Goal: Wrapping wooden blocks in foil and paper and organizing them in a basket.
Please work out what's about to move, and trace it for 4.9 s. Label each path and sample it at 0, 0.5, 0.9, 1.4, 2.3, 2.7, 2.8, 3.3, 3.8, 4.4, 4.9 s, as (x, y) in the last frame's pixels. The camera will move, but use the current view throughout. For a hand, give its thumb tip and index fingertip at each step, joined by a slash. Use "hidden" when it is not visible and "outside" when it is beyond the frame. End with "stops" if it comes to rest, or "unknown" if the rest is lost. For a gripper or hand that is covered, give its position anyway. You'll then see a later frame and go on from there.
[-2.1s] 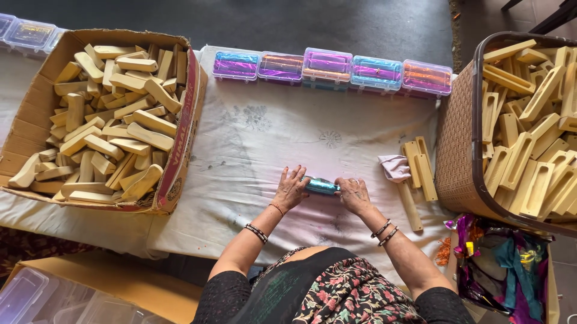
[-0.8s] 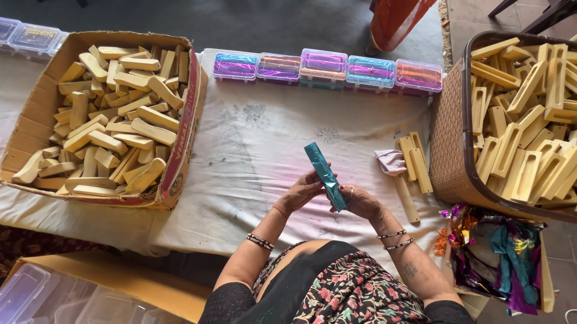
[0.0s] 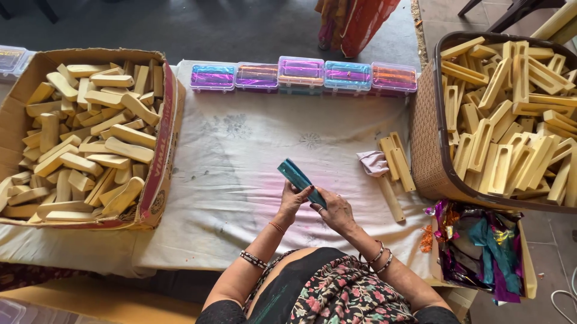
teal foil-wrapped block: (302, 184) (353, 151) (394, 124) (387, 124) (399, 120) stops
pair of slotted wooden blocks: (399, 163) (399, 163) (399, 163) (399, 163) (399, 163) (399, 163) (399, 163) (399, 163) (391, 156) stops
left hand: (311, 187)/(301, 179) (300, 205)/(293, 184) (298, 206)/(294, 186) (298, 207)/(294, 188) (297, 206)/(294, 187) (297, 206)/(294, 186) (298, 206)/(294, 186) (297, 205)/(293, 185) (299, 204)/(295, 185) (295, 208)/(292, 188) (294, 208)/(291, 189)
right hand: (312, 206)/(315, 186) (361, 168)/(364, 155) (396, 141)/(402, 135) (395, 139)/(401, 136) (394, 137)/(403, 136) (397, 134)/(405, 133) (398, 135)/(405, 134) (402, 138)/(404, 137) (395, 168)/(398, 169) (394, 177)/(404, 169) (389, 170)/(399, 161)

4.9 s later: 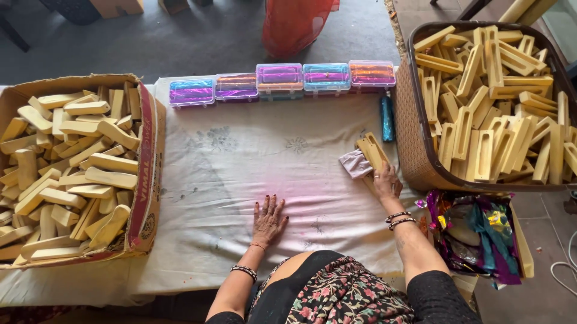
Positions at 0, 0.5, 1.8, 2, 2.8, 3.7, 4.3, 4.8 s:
pair of slotted wooden blocks: (374, 155) (377, 159) (293, 209) (295, 210) (299, 210) (295, 211) (298, 211) (297, 199)
left hand: (287, 217)/(282, 198) (287, 217)/(282, 197) (290, 211)/(286, 200) (291, 215)/(288, 201) (294, 226)/(287, 207) (280, 202)/(292, 215) (297, 219)/(291, 207) (290, 210)/(286, 190)
right hand: (377, 169)/(386, 159) (376, 172)/(385, 164) (306, 208)/(299, 199) (307, 211)/(302, 195) (312, 205)/(313, 202) (310, 213)/(308, 204) (309, 218)/(308, 201) (313, 203)/(307, 185)

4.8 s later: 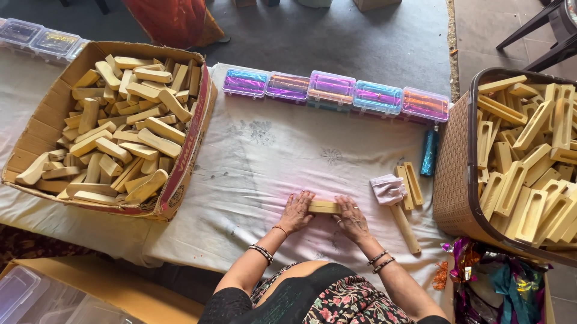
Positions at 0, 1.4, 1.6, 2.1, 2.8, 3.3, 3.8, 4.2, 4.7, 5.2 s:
flat oval stone: (487, 284) (487, 284) (487, 284) (487, 284) (487, 284) (479, 279) (463, 276) (470, 279) (464, 281) (458, 278)
left hand: (312, 215)/(313, 194) (251, 162)/(260, 159) (310, 204)/(314, 203) (338, 251)/(339, 246) (352, 243)/(351, 239) (436, 265)/(443, 264) (453, 258)/(464, 247) (445, 257)/(460, 249) (437, 270)/(444, 269) (427, 274)/(458, 260)
right hand: (337, 215)/(336, 195) (359, 234)/(365, 221) (362, 236)/(366, 228) (433, 266)/(433, 262) (463, 281)/(465, 272) (460, 271)/(460, 264) (437, 283)/(447, 281) (469, 273)/(469, 265) (468, 273)/(470, 265) (461, 277)/(461, 267)

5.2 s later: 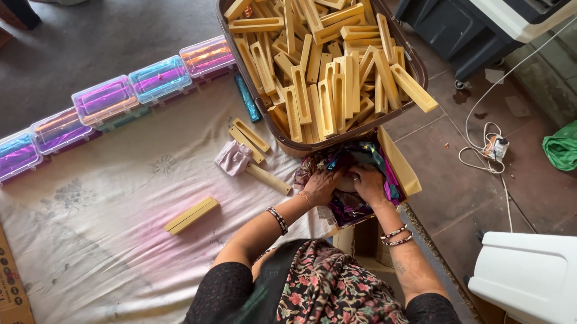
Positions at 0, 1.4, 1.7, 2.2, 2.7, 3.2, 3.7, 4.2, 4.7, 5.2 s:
purple and silver foil sheet: hidden hidden hidden (335, 171) (326, 176) (227, 219) (206, 256) (205, 257) (192, 248) (194, 227)
flat oval stone: (346, 183) (346, 189) (346, 189) (345, 189) (349, 188) (345, 181) (359, 181) (357, 192) stops
left hand: (333, 192)/(344, 166) (335, 185)/(337, 181) (331, 183)/(332, 180) (326, 171)/(325, 167) (313, 162)/(313, 158) (219, 191)/(221, 188) (192, 231)/(192, 229) (193, 231)/(193, 230) (177, 237)/(167, 229) (176, 239)/(158, 236)
right hand: (355, 176)/(350, 169) (344, 169)/(344, 165) (349, 165)/(346, 166) (342, 190)/(343, 169) (344, 182)/(340, 161) (339, 177)/(339, 164) (326, 167)/(329, 163) (231, 228)/(230, 216) (207, 227)/(204, 228) (212, 210)/(204, 209)

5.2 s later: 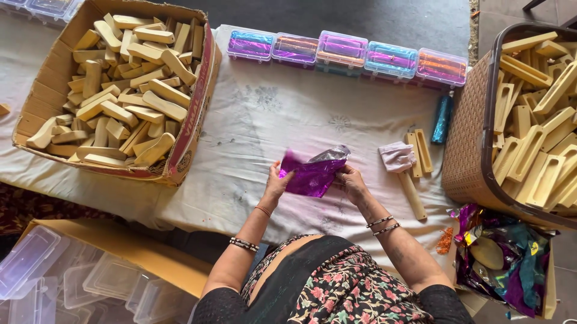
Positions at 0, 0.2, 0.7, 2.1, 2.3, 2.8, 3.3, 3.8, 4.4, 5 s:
pair of slotted wooden blocks: (338, 171) (337, 172) (335, 175) (320, 169) (331, 168) (341, 168) (336, 163) (335, 179) (329, 174) (333, 161)
purple and silver foil sheet: (312, 174) (311, 172) (281, 131) (332, 156) (337, 162) (337, 165) (338, 160) (339, 159) (337, 159) (337, 154)
left hand: (293, 172)/(279, 160) (295, 173)/(292, 162) (286, 153)/(286, 147) (335, 211)/(340, 186) (327, 206)/(329, 191) (321, 202)/(330, 189) (323, 190)/(319, 161) (320, 186)/(316, 162) (317, 194)/(322, 176) (328, 195)/(335, 184)
right hand: (336, 172)/(331, 166) (338, 170)/(333, 167) (345, 186)/(345, 170) (326, 186)/(331, 171) (336, 185)/(341, 172) (347, 182)/(352, 169) (343, 180)/(348, 167) (356, 176)/(362, 167) (338, 190)/(341, 173) (340, 176)/(346, 163)

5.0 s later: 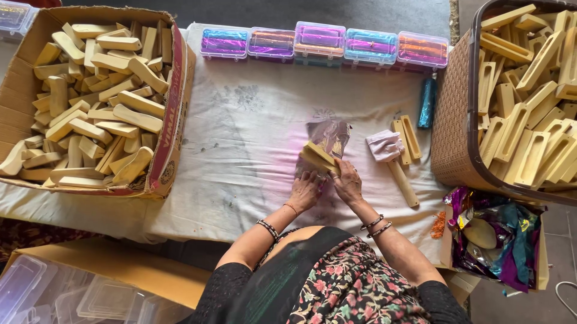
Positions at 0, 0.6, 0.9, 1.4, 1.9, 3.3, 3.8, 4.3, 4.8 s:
pair of slotted wooden blocks: (320, 158) (314, 165) (316, 169) (304, 168) (320, 174) (320, 170) (321, 171) stops
purple and silver foil sheet: (325, 148) (320, 147) (323, 152) (330, 168) (324, 144) (325, 149) stops
left hand: (319, 191)/(325, 179) (318, 192)/(320, 187) (321, 200)/(332, 194) (316, 188)/(321, 180) (312, 191)/(312, 169) (303, 173)/(305, 166) (305, 165)/(303, 161) (310, 177)/(314, 164) (307, 172)/(314, 165)
right hand: (330, 171)/(334, 158) (324, 175)/(327, 162) (333, 176)/(331, 163) (328, 186)/(329, 175) (339, 182)/(329, 168) (332, 182)/(335, 168) (337, 176)/(338, 172) (339, 173)/(341, 171) (341, 175)/(339, 166)

